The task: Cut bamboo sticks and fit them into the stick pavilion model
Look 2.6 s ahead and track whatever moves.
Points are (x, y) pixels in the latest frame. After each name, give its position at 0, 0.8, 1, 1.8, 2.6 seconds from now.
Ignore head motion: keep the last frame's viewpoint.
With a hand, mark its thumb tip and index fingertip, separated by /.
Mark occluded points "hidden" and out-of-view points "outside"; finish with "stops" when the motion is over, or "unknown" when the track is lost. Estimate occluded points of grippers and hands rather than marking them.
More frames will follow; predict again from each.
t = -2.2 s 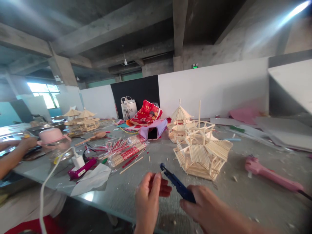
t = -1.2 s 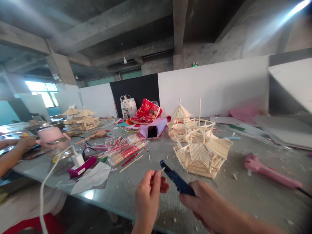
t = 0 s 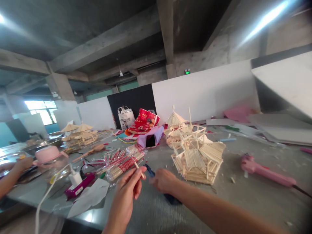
dark blue cutting pliers: (160, 183) (153, 173) stops
short bamboo stick: (139, 170) (185, 163) (185, 159) stops
left hand: (141, 170)/(145, 170) (190, 161)/(186, 169) (189, 157)/(184, 165) stops
right hand: (150, 178)/(154, 177) (188, 220)/(195, 209) (187, 213)/(196, 207) (192, 214)/(198, 213) (192, 213)/(200, 214)

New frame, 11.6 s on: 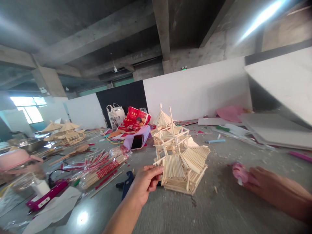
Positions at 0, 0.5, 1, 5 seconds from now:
long bamboo stick: (106, 185) (106, 185) (106, 185) (123, 194)
pink hot glue gun: (252, 178) (251, 178) (251, 178) (256, 192)
left hand: (164, 167)/(159, 175) (164, 167)/(160, 174) (164, 167)/(160, 174) (127, 181)/(130, 179)
right hand: (243, 181)/(252, 184) (243, 181)/(251, 184) (243, 182)/(252, 185) (174, 181)/(167, 179)

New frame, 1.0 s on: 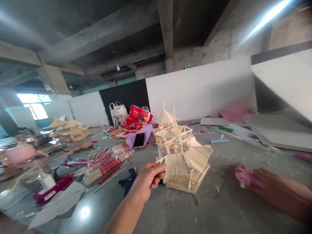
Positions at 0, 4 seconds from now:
long bamboo stick: (109, 181) (126, 190)
pink hot glue gun: (254, 179) (261, 192)
left hand: (166, 165)/(162, 172) (130, 178)/(132, 176)
right hand: (246, 182)/(255, 186) (177, 179)/(170, 177)

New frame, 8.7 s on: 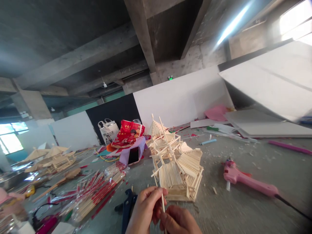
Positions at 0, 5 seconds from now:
dark blue cutting pliers: (128, 208) (120, 222)
long bamboo stick: (163, 208) (123, 207)
left hand: (162, 186)/(167, 193) (114, 220)/(121, 219)
right hand: (159, 209)/(160, 227) outside

